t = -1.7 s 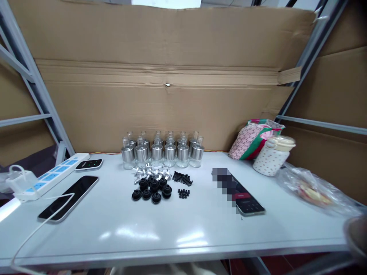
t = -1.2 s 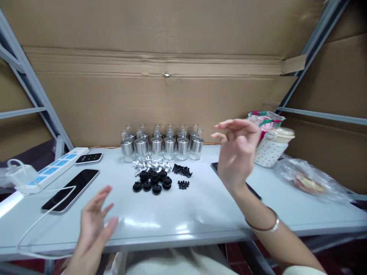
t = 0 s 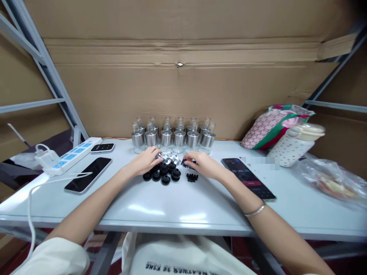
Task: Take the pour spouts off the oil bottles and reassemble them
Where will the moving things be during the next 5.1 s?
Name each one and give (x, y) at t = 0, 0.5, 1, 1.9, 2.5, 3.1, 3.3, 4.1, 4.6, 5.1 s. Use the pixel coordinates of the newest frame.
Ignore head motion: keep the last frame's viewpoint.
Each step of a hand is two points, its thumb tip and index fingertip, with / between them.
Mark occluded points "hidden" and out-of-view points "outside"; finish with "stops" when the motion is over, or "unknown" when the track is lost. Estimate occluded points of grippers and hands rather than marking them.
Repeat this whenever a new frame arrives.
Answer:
silver metal pour spout: hidden hidden hidden hidden (178, 157) (185, 157) (183, 159) (177, 165) stops
left hand: (162, 158)/(162, 155) (163, 162)/(162, 158) (162, 162)/(162, 158) (156, 154)/(158, 154) (159, 154)/(160, 155) (173, 164)/(177, 158) (176, 168)/(180, 160) (176, 170)/(181, 162) stops
right hand: (185, 162)/(183, 162) (188, 159)/(185, 161) (197, 160)/(193, 163) (185, 165)/(179, 164) (182, 165)/(177, 163) (180, 158)/(186, 156) (180, 161)/(179, 158) (188, 163)/(187, 166) (188, 169)/(187, 173) (188, 167)/(187, 169)

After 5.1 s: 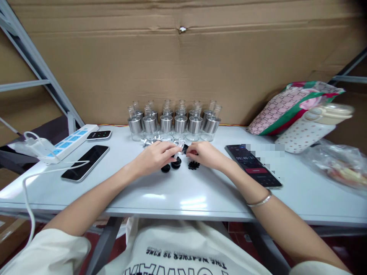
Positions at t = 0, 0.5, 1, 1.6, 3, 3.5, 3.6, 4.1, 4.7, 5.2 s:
silver metal pour spout: (178, 153) (181, 153) (182, 153) (186, 149) (191, 138) (191, 139) (189, 140) (185, 141) (183, 147) (182, 151)
round black bottle cap: hidden hidden hidden hidden hidden (170, 148) (171, 148) (177, 146) (178, 152) (176, 155)
small black spout tip plug: (187, 155) (186, 146) (187, 143) (190, 145) (197, 133) (198, 134) (197, 135) (195, 137) hidden hidden
left hand: (176, 158)/(180, 151) (176, 159)/(182, 152) (175, 158)/(183, 152) (178, 161)/(189, 155) (167, 150)/(167, 151) (170, 150)/(170, 147) (173, 149)/(170, 145) (176, 155)/(174, 147) (176, 161)/(180, 140) (174, 162)/(180, 149)
right hand: (189, 154)/(188, 157) (186, 142)/(185, 142) (187, 141)/(191, 144) (189, 141)/(181, 146) (197, 126)/(192, 136) (195, 127)/(191, 135) (195, 128)/(189, 136) (194, 133)/(188, 136) (190, 140)/(183, 143) (186, 148)/(180, 148)

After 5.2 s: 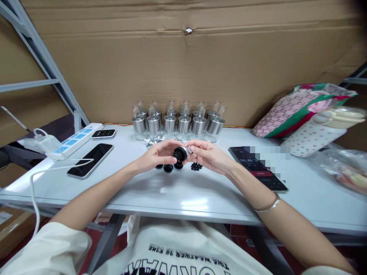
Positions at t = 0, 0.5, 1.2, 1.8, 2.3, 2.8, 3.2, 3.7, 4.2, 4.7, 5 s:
silver metal pour spout: (186, 150) (185, 150) (180, 146) (180, 145) hidden hidden hidden hidden hidden (180, 144) (184, 141)
round black bottle cap: (180, 154) (179, 153) (179, 153) (179, 152) (179, 148) (180, 150) (180, 152) (178, 157) (179, 156) (180, 151) (183, 148)
left hand: (178, 161)/(184, 148) (179, 158)/(182, 149) (184, 159)/(181, 149) (178, 155)/(181, 147) (178, 153)/(182, 144) (178, 154)/(182, 145) (177, 157)/(182, 148) (176, 164)/(179, 157) (176, 161)/(181, 154) (177, 156)/(179, 146) (181, 157)/(180, 144)
right hand: (190, 148)/(184, 147) (186, 148)/(181, 149) (181, 154)/(180, 147) (181, 155)/(182, 142) (180, 154)/(181, 147) (181, 156)/(183, 149) (184, 158)/(183, 151) (184, 163)/(184, 158) (184, 161)/(184, 156) (182, 156)/(181, 145) (184, 156)/(190, 147)

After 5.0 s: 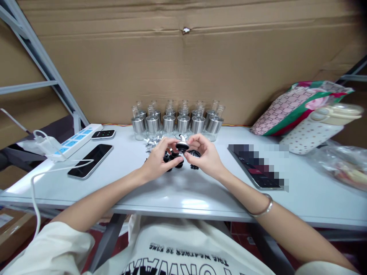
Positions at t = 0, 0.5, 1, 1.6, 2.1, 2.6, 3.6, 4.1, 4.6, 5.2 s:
silver metal pour spout: (182, 141) (179, 146) (176, 150) (175, 151) (177, 152) (178, 154) (179, 153) stops
round black bottle cap: (182, 147) (177, 150) (173, 157) hidden hidden hidden (175, 159) stops
black plastic spout flap: hidden hidden hidden (198, 148) (190, 146) (187, 151) stops
left hand: (181, 157)/(179, 144) (177, 157)/(180, 146) (172, 159)/(180, 155) (170, 158)/(178, 159) (168, 158)/(177, 160) (172, 160)/(181, 158) (169, 160)/(177, 159) stops
right hand: (183, 156)/(188, 147) (185, 147)/(182, 146) (202, 146)/(199, 148) (199, 149)/(197, 150) (191, 144)/(195, 144) (184, 147)/(186, 147) (184, 157)/(182, 148) (183, 156)/(183, 148) (183, 154)/(184, 148) (185, 155)/(185, 150)

